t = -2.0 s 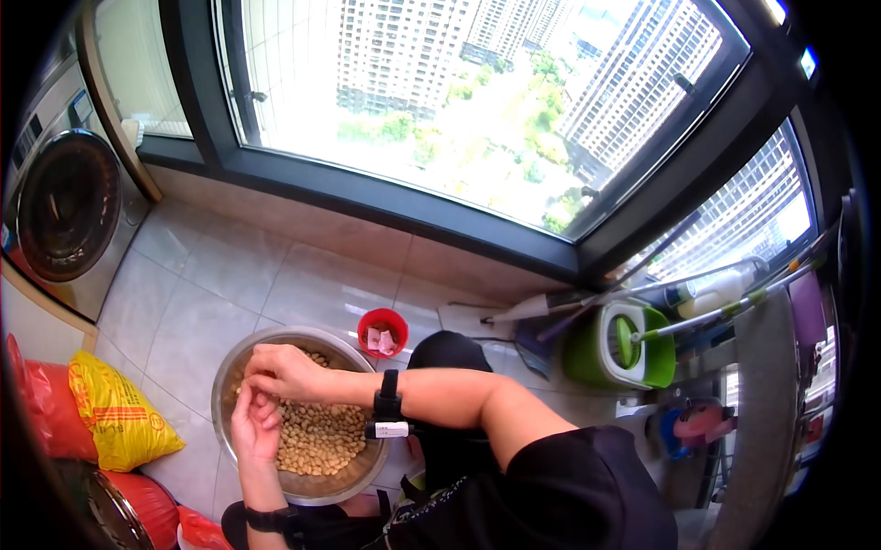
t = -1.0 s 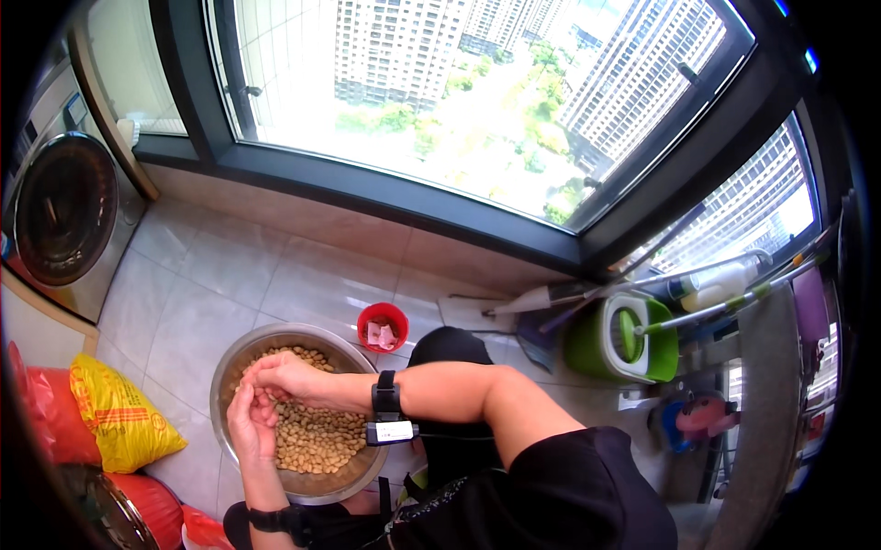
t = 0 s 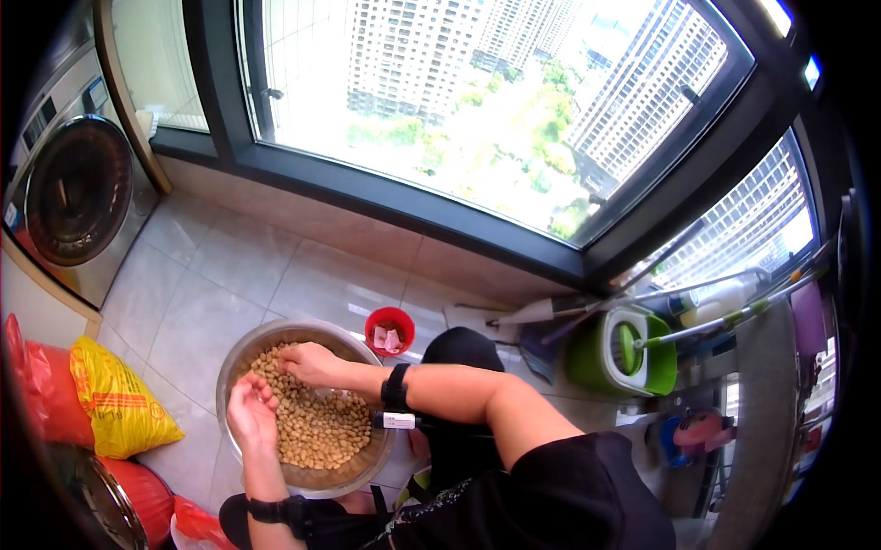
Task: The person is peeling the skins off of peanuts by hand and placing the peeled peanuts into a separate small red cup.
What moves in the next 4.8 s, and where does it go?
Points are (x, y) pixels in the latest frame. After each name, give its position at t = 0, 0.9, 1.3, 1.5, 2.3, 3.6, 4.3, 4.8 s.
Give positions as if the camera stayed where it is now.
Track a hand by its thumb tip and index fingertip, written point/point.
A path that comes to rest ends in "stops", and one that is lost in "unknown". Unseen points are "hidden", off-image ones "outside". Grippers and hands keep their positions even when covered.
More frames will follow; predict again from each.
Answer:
left hand: (244, 378)/(252, 377) (243, 376)/(252, 378) (251, 378)/(259, 380) (251, 377)/(259, 381) (273, 378)/(279, 381) (268, 379)/(276, 382) (268, 380)/(279, 372) (254, 385)/(262, 377)
right hand: (290, 365)/(290, 370) (323, 365)/(327, 367) (329, 381)/(332, 382) (331, 383)/(333, 384) (280, 375)/(277, 371) (275, 372)/(274, 374) (283, 365)/(281, 364) (302, 383)/(301, 383)

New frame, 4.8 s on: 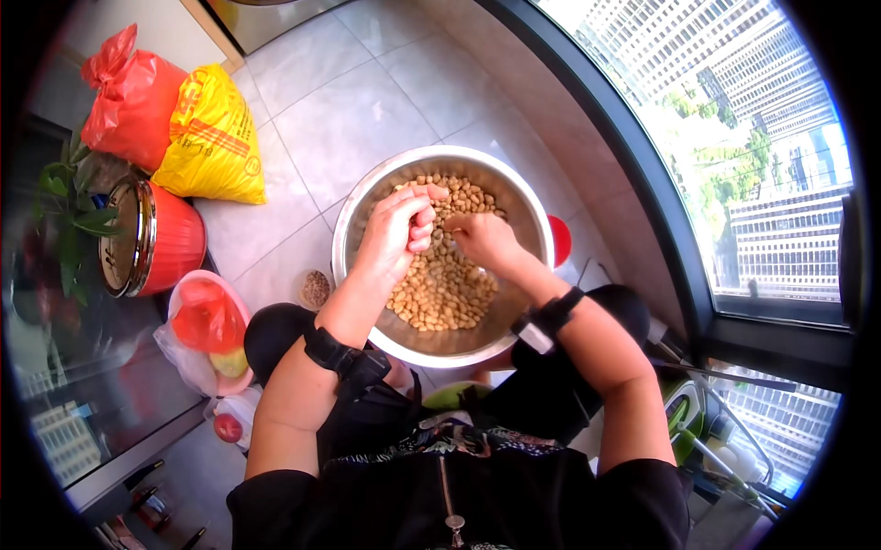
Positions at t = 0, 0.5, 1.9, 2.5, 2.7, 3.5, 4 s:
left hand: (424, 198)/(439, 196) (423, 199)/(437, 197) (439, 200)/(439, 212) (443, 205)/(443, 222) (437, 205)/(441, 220) (467, 219)/(462, 227) unknown
right hand: (456, 229)/(452, 227) (454, 256)/(456, 259) (453, 208)/(452, 206) (454, 210)/(454, 215) (459, 208)/(458, 211) (469, 193)/(462, 217) (481, 240)/(484, 244)

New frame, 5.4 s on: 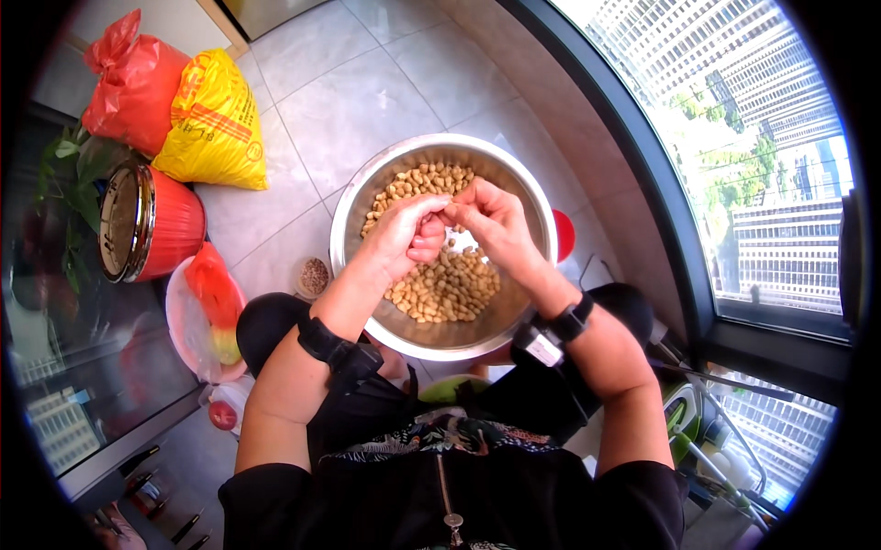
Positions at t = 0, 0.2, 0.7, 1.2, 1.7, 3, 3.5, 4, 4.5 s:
peanut in tan shell: (449, 203) (451, 202) (466, 189) (449, 204) (454, 201) hidden hidden hidden hidden
right hand: (455, 207)/(461, 213) (455, 205)/(458, 212) (478, 187)/(471, 191) (453, 204)/(456, 204) (475, 184)/(466, 191) (453, 226)/(448, 227) (459, 225)/(456, 227) (454, 223)/(454, 225) (453, 233)/(452, 232)

